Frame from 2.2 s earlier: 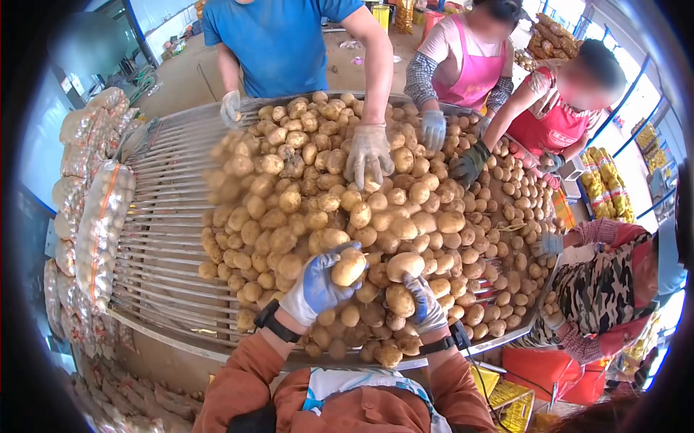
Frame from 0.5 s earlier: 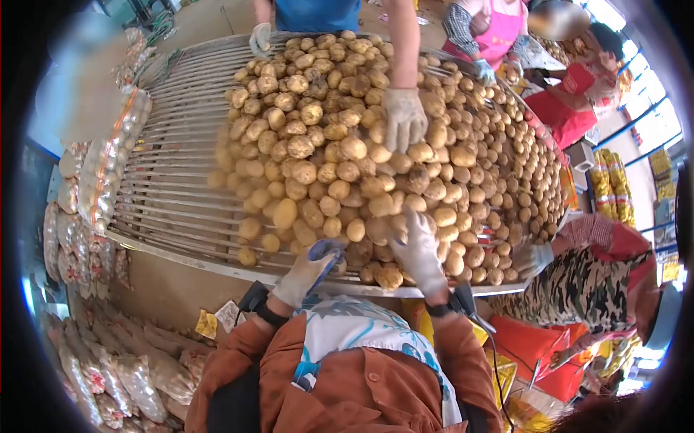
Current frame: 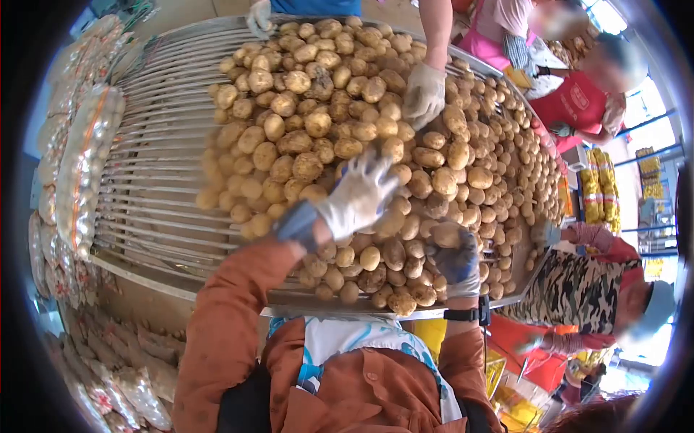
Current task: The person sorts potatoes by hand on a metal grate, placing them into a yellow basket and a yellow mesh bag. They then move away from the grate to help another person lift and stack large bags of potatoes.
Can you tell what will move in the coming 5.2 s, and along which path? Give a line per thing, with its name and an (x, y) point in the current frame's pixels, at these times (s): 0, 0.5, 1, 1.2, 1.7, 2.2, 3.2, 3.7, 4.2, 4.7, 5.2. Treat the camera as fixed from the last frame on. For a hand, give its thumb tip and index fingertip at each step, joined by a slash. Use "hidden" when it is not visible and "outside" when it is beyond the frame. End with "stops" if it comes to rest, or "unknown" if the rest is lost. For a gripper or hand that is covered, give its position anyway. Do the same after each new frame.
round brown potato: hidden hidden (458, 255) (480, 282) (492, 342) (461, 360) hidden hidden hidden hidden hidden
round brown potato: hidden hidden (446, 284) (463, 307) (471, 360) hidden hidden hidden hidden hidden hidden
tan potato: hidden hidden (388, 190) (405, 185) (482, 340) hidden hidden hidden hidden hidden hidden
yellow potato: hidden hidden hidden hidden hidden hidden (344, 170) (458, 276) hidden hidden hidden
yellow oval potato: hidden hidden hidden hidden hidden hidden hidden (314, 197) (224, 266) (239, 267) (394, 301)
pale oval potato: hidden hidden hidden hidden hidden hidden hidden hidden (279, 250) (271, 243) (423, 301)
left hand: (381, 199)/(394, 177) (380, 162)/(389, 144) (386, 201)/(383, 174) (409, 203)/(402, 176) (475, 334)/(495, 325) (415, 286)/(425, 275) (290, 182)/(272, 151) (325, 219)/(315, 188) (217, 258)/(225, 246) (221, 258)/(237, 250) (394, 320)/(400, 284)
right hand: (464, 230)/(445, 222) (431, 271)/(454, 240) (448, 268)/(464, 251) (480, 291)/(476, 272) (502, 356)/(486, 327) (474, 359)/(470, 354) (335, 181)/(361, 156) (478, 265)/(458, 252) (312, 265)/(299, 252) (293, 246)/(279, 226) (444, 306)/(411, 293)

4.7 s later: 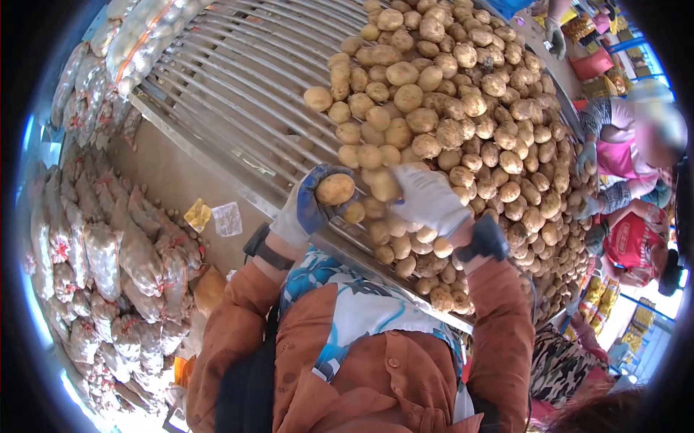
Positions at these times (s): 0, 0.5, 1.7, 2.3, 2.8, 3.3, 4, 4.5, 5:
yellow oval potato: (335, 189) (473, 299) hidden hidden hidden hidden hidden hidden hidden
pale oval potato: (385, 184) (493, 311) hidden hidden hidden hidden hidden hidden hidden
long tan potato: hidden hidden hidden hidden (561, 259) (508, 301) (492, 326) (448, 372) hidden
brown oval potato: hidden hidden hidden hidden (539, 299) (513, 312) (481, 352) (435, 374) hidden
left hand: (320, 169)/(343, 171) (459, 315)/(488, 288) (450, 318)/(469, 302) (477, 317)/(490, 306) (546, 280)/(552, 267) (515, 297)/(515, 293) (500, 323)/(500, 322) (476, 307)/(489, 304) (480, 304)/(492, 304)
right hand: (401, 200)/(397, 172) (499, 323)/(480, 298) (480, 291)/(492, 275) (501, 304)/(511, 291) (535, 303)/(547, 300) (509, 311)/(523, 305) (494, 354)/(490, 335) (445, 374)/(445, 370) (472, 312)/(484, 301)

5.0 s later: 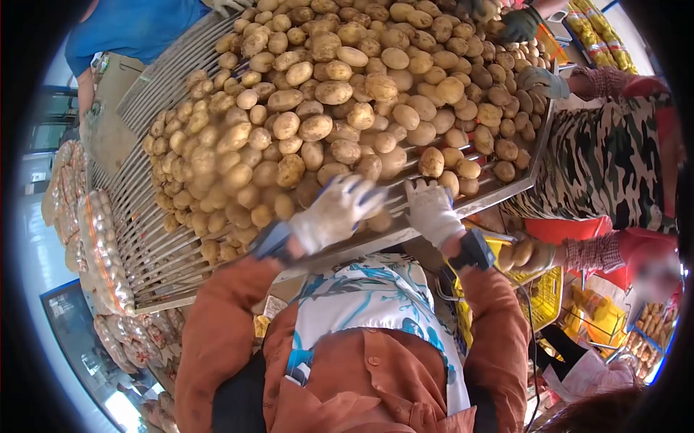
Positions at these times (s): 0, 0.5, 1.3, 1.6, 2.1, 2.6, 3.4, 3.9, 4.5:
pale oval potato: hidden (294, 218) (398, 196) (484, 257) hidden hidden hidden hidden hidden
round tan potato: hidden hidden (432, 170) (503, 263) hidden hidden hidden hidden hidden
brown potato: hidden hidden (426, 207) (489, 286) hidden hidden hidden hidden hidden
left hand: (363, 210)/(379, 193) (307, 220)/(309, 200) (406, 194)/(409, 174) (490, 269)/(485, 242) (425, 190)/(425, 167) (448, 128)/(452, 117) (473, 202)/(485, 180) (438, 102)/(436, 90) (457, 234)/(469, 206)
right hand: (411, 209)/(411, 185) (399, 179)/(381, 147) (429, 186)/(438, 160) (507, 267)/(499, 255) (452, 189)/(462, 164) (437, 200)/(452, 165) (498, 267)/(488, 261) (463, 122)/(471, 90) (495, 234)/(471, 222)

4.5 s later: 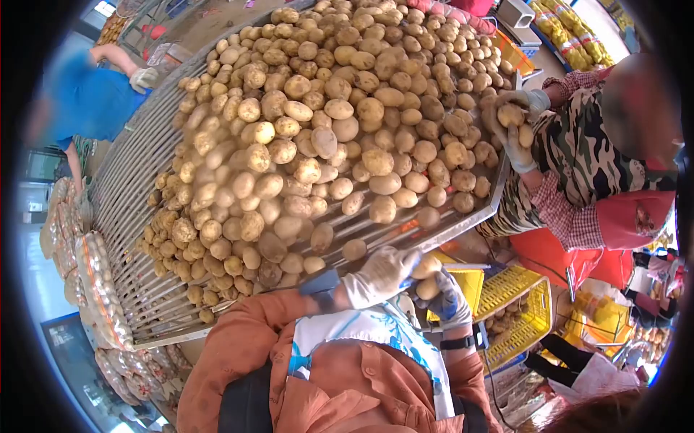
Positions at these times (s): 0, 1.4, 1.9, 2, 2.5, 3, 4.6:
round brown potato: hidden (354, 145) (401, 208) (360, 215) hidden hidden hidden
left hand: (410, 276)/(419, 249) (217, 248)/(205, 233) (283, 177)/(253, 138) (278, 189)/(247, 145) (299, 181)/(289, 136) (333, 231)/(335, 208) (242, 128)/(276, 130)
right hand: (444, 277)/(423, 264) (358, 160)/(352, 127) (391, 205)/(398, 192) (354, 217)/(358, 199) (334, 205)/(323, 167) (274, 112)/(270, 93) (315, 176)/(314, 142)

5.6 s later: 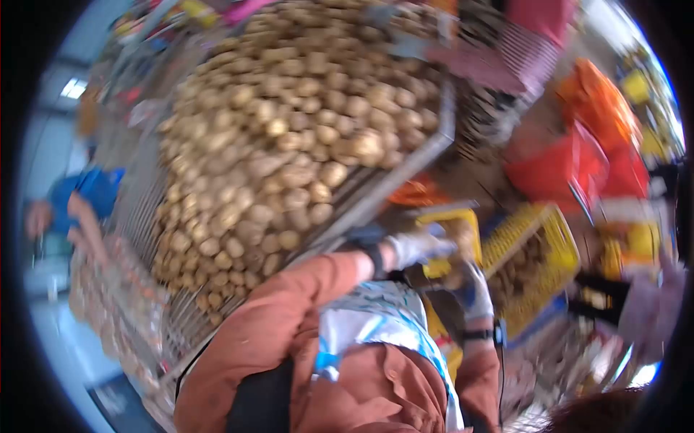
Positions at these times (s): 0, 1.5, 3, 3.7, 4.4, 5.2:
brown potato: hidden hidden hidden hidden (347, 215) (384, 276)
left hand: (453, 244)/(452, 241) (235, 175)/(243, 132) (342, 258)/(333, 221) (253, 204)/(236, 180) (288, 159)/(275, 152) (360, 259)/(374, 243)
right hand: (459, 271)/(459, 261) (429, 269)/(426, 260) (405, 254)/(403, 245) (343, 154)/(331, 144) (338, 222)/(366, 195) (396, 266)/(382, 258)

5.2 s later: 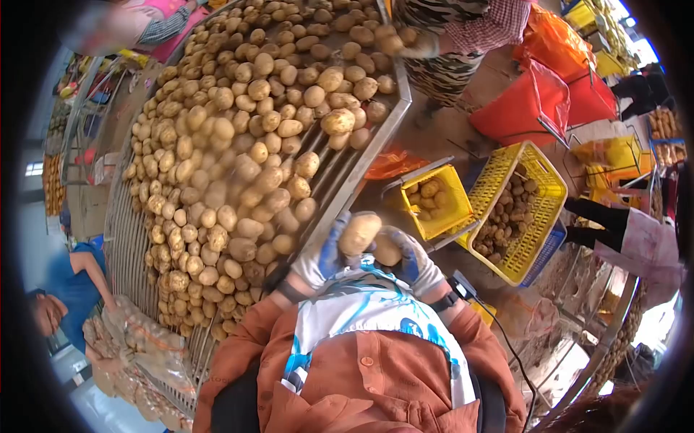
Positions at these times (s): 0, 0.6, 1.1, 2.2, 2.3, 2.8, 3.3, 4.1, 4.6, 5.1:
yellow oval potato: hidden hidden hidden (247, 141) (271, 148) (270, 197) (374, 243) hidden hidden hidden
pale yellow potato: hidden hidden hidden hidden hidden (210, 183) (355, 220) hidden hidden hidden
tan oval potato: hidden hidden hidden hidden hidden hidden hidden hidden (191, 200) (215, 221)
left hand: (359, 239)/(367, 220) (375, 225)/(374, 199) (193, 267)/(184, 256) (178, 146)/(170, 146) (185, 144)/(178, 141) (197, 179)/(218, 162) (358, 234)/(347, 194) (209, 304)/(192, 301) (209, 257)/(201, 242) (192, 293)/(174, 280)
right hand: (395, 236)/(378, 233) (408, 200)/(404, 195) (204, 154)/(192, 144) (242, 116)/(238, 129) (267, 119)/(261, 132) (268, 152)/(254, 176) (366, 216)/(357, 209) (229, 261)/(206, 252) (200, 210)/(181, 194) (220, 225)/(206, 211)

